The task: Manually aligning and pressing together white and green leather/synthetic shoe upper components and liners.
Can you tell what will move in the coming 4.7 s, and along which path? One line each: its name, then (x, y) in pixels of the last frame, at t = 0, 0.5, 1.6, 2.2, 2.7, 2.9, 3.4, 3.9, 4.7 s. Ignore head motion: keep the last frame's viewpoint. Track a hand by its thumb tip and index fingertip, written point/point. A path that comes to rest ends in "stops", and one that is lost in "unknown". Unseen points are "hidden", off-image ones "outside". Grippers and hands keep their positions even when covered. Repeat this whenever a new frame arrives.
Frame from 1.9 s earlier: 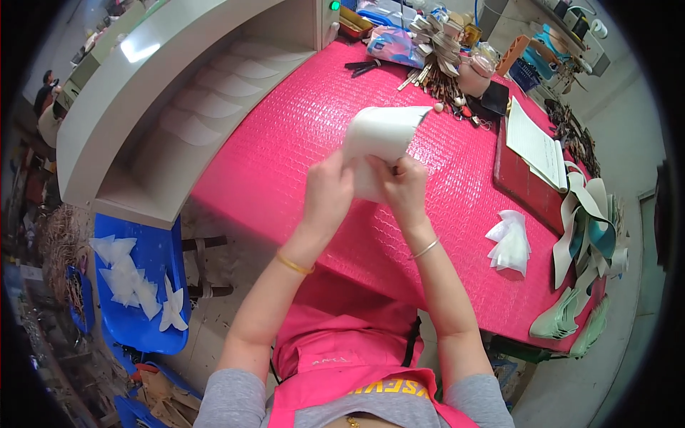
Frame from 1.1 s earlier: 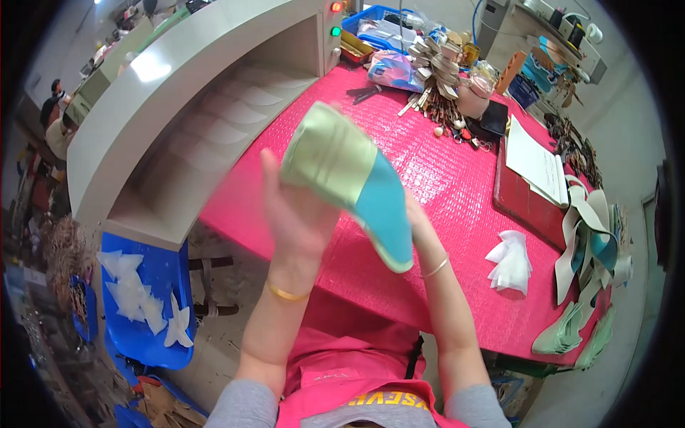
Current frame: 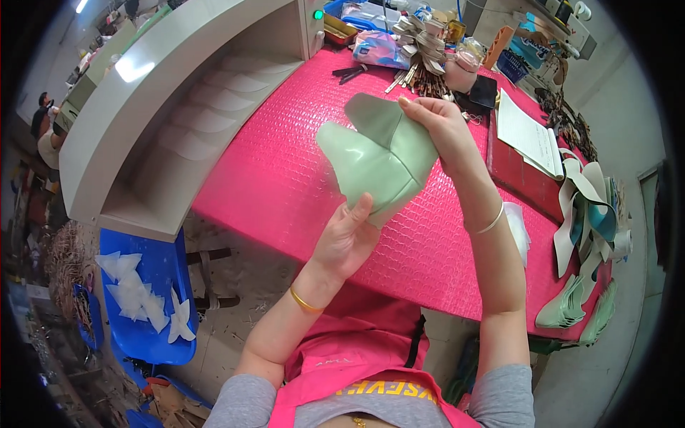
mint green shoe upper with teal and white lining: (383, 158) (375, 168) (376, 154) (365, 195) (378, 195) (381, 194) (390, 187) (358, 191) (353, 195)
left hand: (364, 193)/(387, 174) (363, 202)/(376, 184) (384, 217)/(391, 195) (368, 289)/(375, 274) (381, 216)/(382, 203) (386, 215)/(387, 207) (375, 228)/(374, 223) (375, 215)/(360, 210) (384, 242)/(388, 221)
right hand: (400, 99)/(398, 117) (392, 106)/(397, 122) (396, 91)/(397, 104) (417, 208)/(416, 193) (422, 210)/(415, 199) (425, 212)/(419, 203) (410, 224)/(406, 214) (395, 216)/(398, 201) (394, 209)/(397, 201)

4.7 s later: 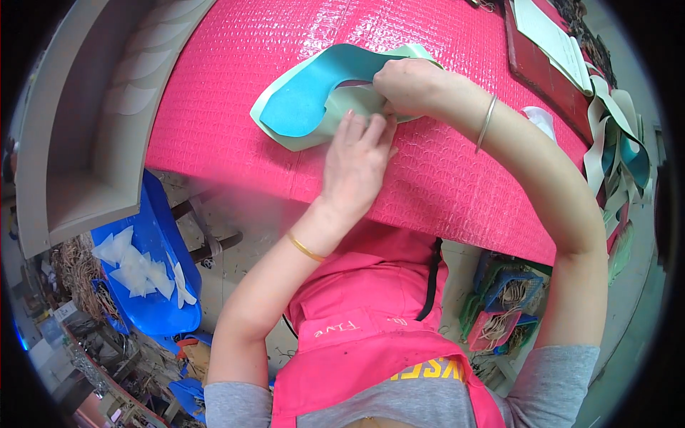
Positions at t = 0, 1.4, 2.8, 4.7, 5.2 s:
mint green shoe upper with teal and white lining: (334, 94) (466, 60) (496, 68) (415, 76) (410, 85)
left hand: (385, 152)/(387, 123) (420, 126)/(418, 122) (443, 124)/(449, 109) (377, 170)/(389, 148) (394, 173)/(400, 142)
right hand: (394, 107)/(396, 97) (455, 79)/(434, 66) (473, 93)/(471, 84) (407, 129)/(394, 106) (413, 124)/(402, 109)

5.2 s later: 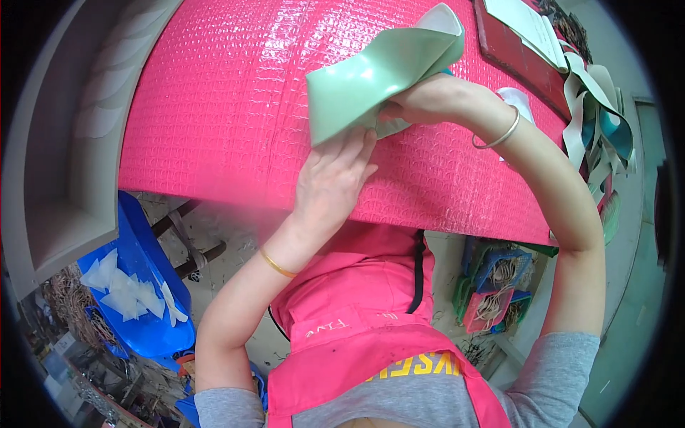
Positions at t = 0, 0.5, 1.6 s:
mint green shoe upper with teal and white lining: (380, 77) (388, 73) (409, 75)
left hand: (370, 169)/(374, 136) (391, 164)/(390, 130) (419, 146)/(416, 113)
right hand: (386, 116)/(373, 103) (385, 98)/(377, 88) (421, 85)/(407, 72)

